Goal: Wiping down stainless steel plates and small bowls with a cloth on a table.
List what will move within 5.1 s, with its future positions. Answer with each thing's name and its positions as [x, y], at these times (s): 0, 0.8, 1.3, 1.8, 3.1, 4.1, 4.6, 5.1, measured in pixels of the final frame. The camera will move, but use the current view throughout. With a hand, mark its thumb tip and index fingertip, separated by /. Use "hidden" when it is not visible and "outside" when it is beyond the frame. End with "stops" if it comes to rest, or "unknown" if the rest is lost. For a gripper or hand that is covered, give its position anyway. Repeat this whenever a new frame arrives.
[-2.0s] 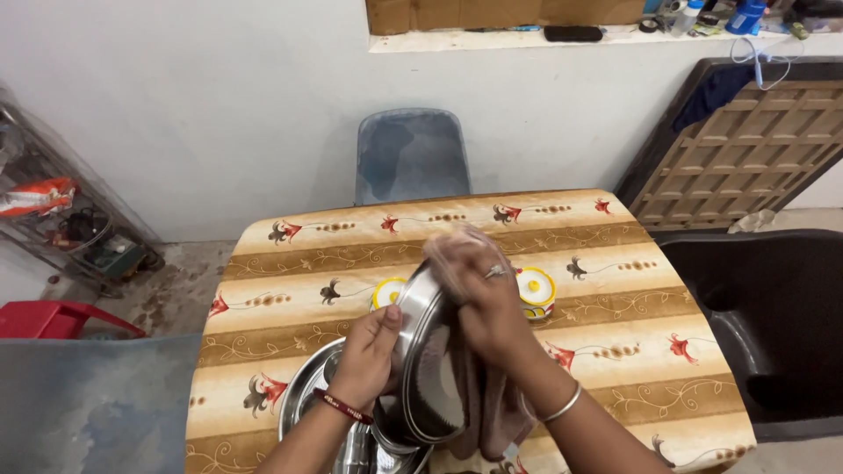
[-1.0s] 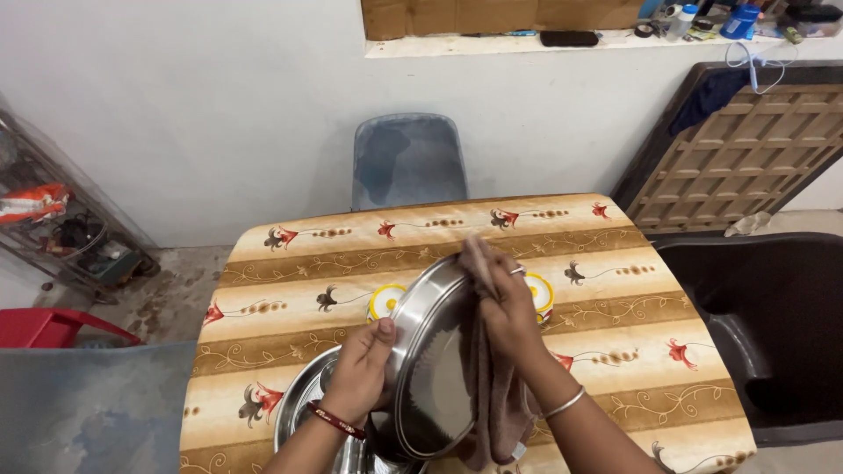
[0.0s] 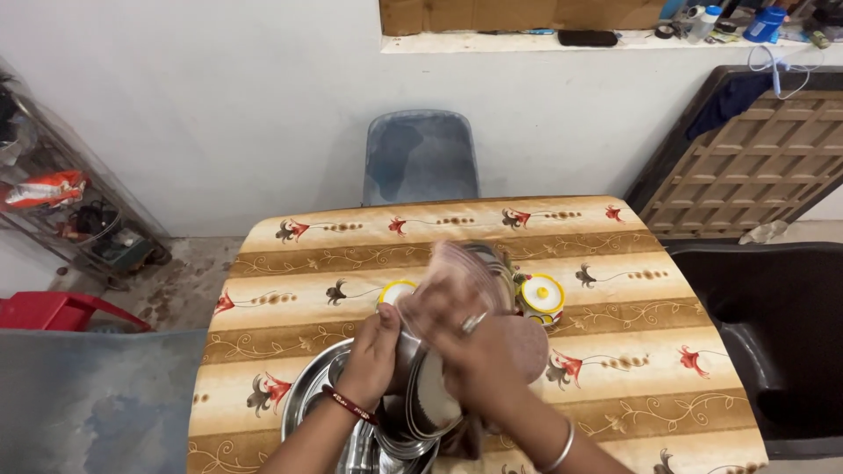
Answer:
large steel plate: [445, 342] [452, 320] [434, 376] [430, 375] [435, 369] [449, 359] [433, 313] [433, 301]
brown cloth: [477, 316] [503, 392] [492, 313] [489, 320] [501, 319] [516, 351] [503, 404] [485, 369]
left hand: [392, 309]/[402, 345] [392, 312]/[396, 347] [401, 327]/[421, 343] [396, 318]/[406, 347] [455, 354]/[453, 331] [440, 371]/[442, 343] [408, 335]/[400, 326] [369, 306]/[384, 328]
right hand: [454, 342]/[410, 308] [516, 324]/[517, 284] [460, 336]/[428, 324] [451, 343]/[420, 326] [465, 349]/[438, 326] [518, 303]/[495, 267] [498, 351]/[493, 327] [454, 398]/[427, 343]

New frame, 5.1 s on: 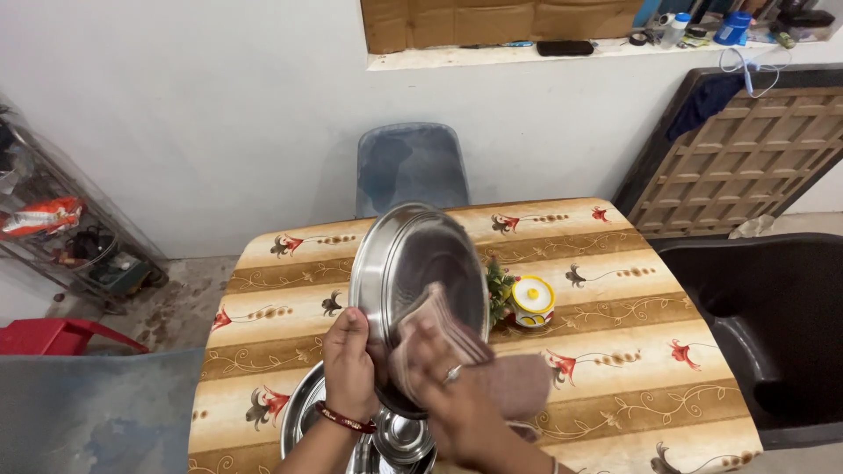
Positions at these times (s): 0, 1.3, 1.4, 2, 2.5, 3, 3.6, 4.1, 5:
large steel plate: [420, 303] [449, 326] [438, 331] [428, 312] [431, 303] [432, 327] [433, 335] [432, 360] [437, 360]
brown cloth: [474, 369] [484, 347] [483, 360] [492, 381] [458, 348] [504, 369] [544, 348] [469, 324] [465, 323]
left hand: [357, 310]/[373, 331] [380, 312]/[400, 333] [381, 317]/[395, 338] [359, 308]/[370, 335] [360, 309]/[384, 323] [366, 316]/[379, 346] [363, 325]/[362, 310] [432, 369]/[436, 335] [432, 371]/[432, 342]
right hand: [444, 398]/[417, 345] [438, 305]/[409, 286] [449, 281]/[418, 254] [495, 304]/[493, 284] [419, 374]/[391, 363] [506, 280]/[508, 249] [536, 291]/[529, 261] [446, 361]/[422, 348] [444, 352]/[427, 337]

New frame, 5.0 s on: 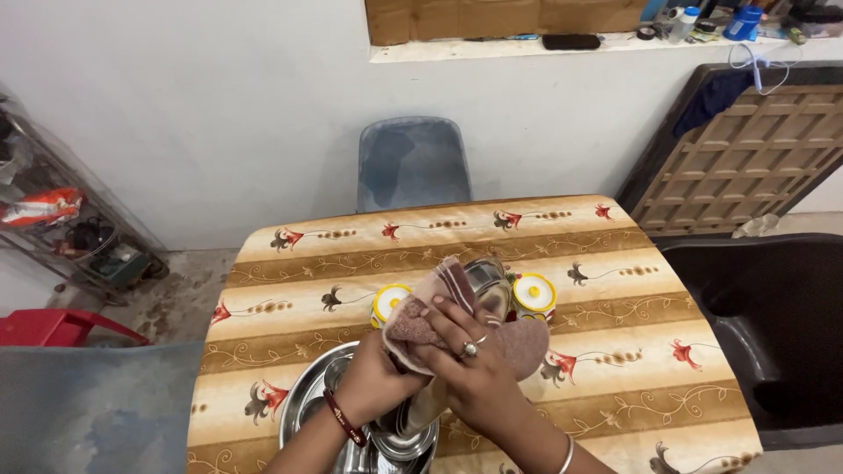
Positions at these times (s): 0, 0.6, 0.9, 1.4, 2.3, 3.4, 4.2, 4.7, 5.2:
large steel plate: [435, 362] [434, 325] [433, 324] [437, 322] [440, 328] [427, 329] [427, 316] [428, 316] [434, 319]
brown cloth: [464, 327] [511, 376] [476, 360] [468, 366] [476, 358] [473, 361] [460, 365] [503, 393] [520, 351]
left hand: [429, 373]/[430, 344] [412, 346]/[407, 329] [399, 327]/[397, 323] [393, 326]/[395, 332] [353, 320]/[379, 349] [332, 318]/[380, 318] [337, 307]/[371, 329] [324, 311]/[360, 334] [319, 293]/[370, 307]
right hand: [442, 356]/[425, 340] [506, 312]/[504, 285] [459, 377]/[423, 350] [454, 388]/[423, 372] [469, 344]/[441, 318] [460, 383]/[435, 355] [441, 389]/[410, 370] [523, 298]/[515, 288] [578, 292]/[560, 280]

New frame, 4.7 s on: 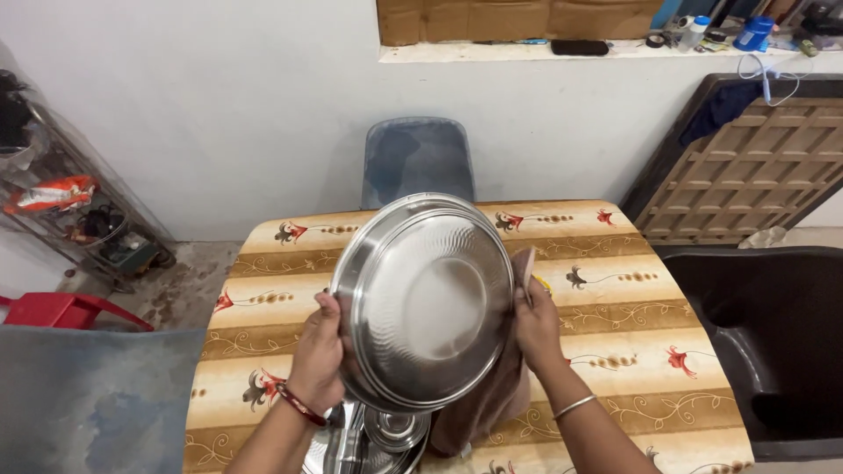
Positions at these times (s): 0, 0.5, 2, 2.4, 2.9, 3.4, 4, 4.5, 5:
large steel plate: [423, 303] [428, 306] [459, 319] [459, 301] [465, 325] [545, 342] [632, 301] stops
brown cloth: [494, 382] [511, 340] [511, 342] [492, 378] [532, 420] [581, 469] [578, 430] [572, 432] [579, 432]
left hand: [322, 293]/[356, 316] [318, 276]/[368, 293] [375, 313]/[391, 313] [375, 307]/[405, 311] [381, 315]/[404, 316] [466, 330]/[481, 332] [452, 345]/[464, 343] [417, 381]/[428, 376] [381, 400]/[384, 392]
right hand: [518, 290]/[510, 280] [570, 284]/[553, 272] [438, 332]/[426, 318] [422, 386]/[395, 352] [539, 352]/[564, 327] [616, 408]/[609, 396] [661, 363]/[664, 364] [650, 357]/[644, 357] [653, 363]/[649, 363]

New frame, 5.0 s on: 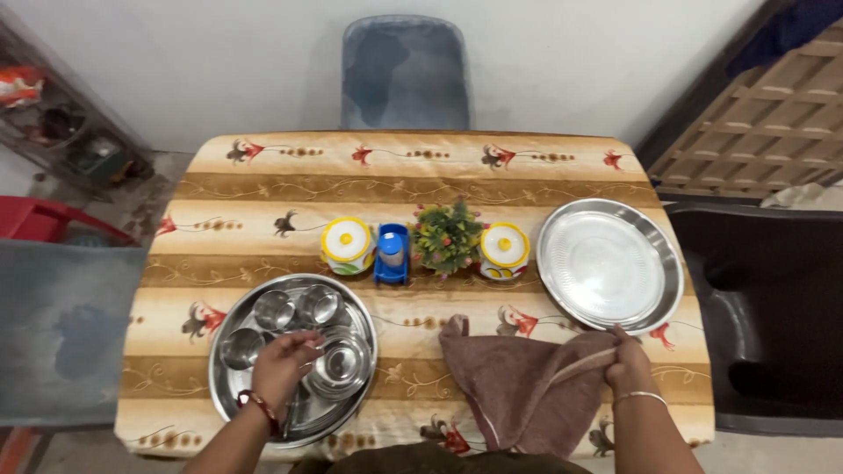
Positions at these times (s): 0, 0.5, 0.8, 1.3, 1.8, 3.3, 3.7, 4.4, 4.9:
brown cloth: [527, 384] [517, 390] [504, 389] [460, 393] [428, 386] [443, 402] [451, 396] [449, 389] [451, 386]
wide steel bowl: [337, 362] [337, 362] [344, 358] [344, 362] [358, 348] [415, 344] [403, 340] stops
small steel cup: [317, 305] [317, 305] [317, 305] [317, 305] [317, 305] hidden [302, 301] [367, 293] [363, 285]
left hand: [306, 344]/[313, 335] [332, 408]/[336, 408] [350, 399]/[344, 400] [340, 374]/[339, 371] [349, 367]/[350, 357] [320, 342]/[347, 292] [315, 322]/[326, 278] [365, 309]/[394, 274] [265, 323]/[278, 287]
right hand: [617, 326]/[613, 325] [566, 343]/[580, 328] [511, 353]/[518, 330] [465, 350]/[450, 345] [413, 381]/[409, 365] [430, 359]/[448, 349] [445, 356]/[456, 353] [440, 351]/[451, 332] [441, 347]/[449, 329]

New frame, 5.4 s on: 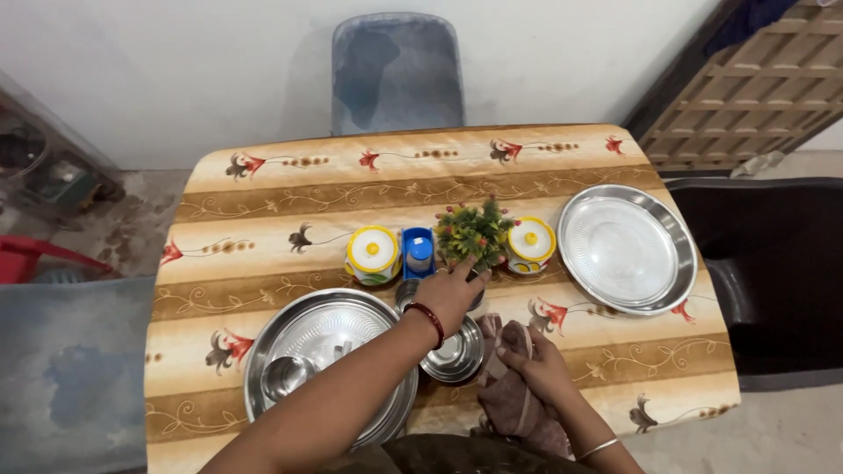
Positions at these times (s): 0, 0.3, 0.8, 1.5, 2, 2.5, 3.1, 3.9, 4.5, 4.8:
brown cloth: [516, 386] [521, 379] [516, 378] [530, 374] [530, 374] [530, 374] [530, 374] [530, 374] [523, 386] [534, 392]
steel tumbler: [286, 378] [286, 378] [298, 364] [426, 311] [516, 287] [502, 289] stops
steel holder with cutlery: [329, 425] [329, 425] [329, 425] [329, 425] [329, 425] [342, 415] [332, 397] [462, 342] stops
left hand: [454, 305]/[487, 274] [451, 306]/[485, 278] [327, 375]/[303, 310] [436, 342]/[431, 278] [377, 334]/[367, 326] [367, 423]/[327, 383] [351, 400]/[324, 377] [462, 363]/[449, 312] [260, 393]/[245, 402] [255, 394]/[240, 405]
right hand: [501, 352]/[504, 331] [503, 353]/[505, 333] [506, 382]/[527, 326] [466, 352]/[486, 296] [491, 309]/[517, 279] [488, 334]/[516, 307] [486, 368]/[487, 343] [464, 365]/[462, 348] [538, 375]/[544, 358] [545, 360]/[542, 346]

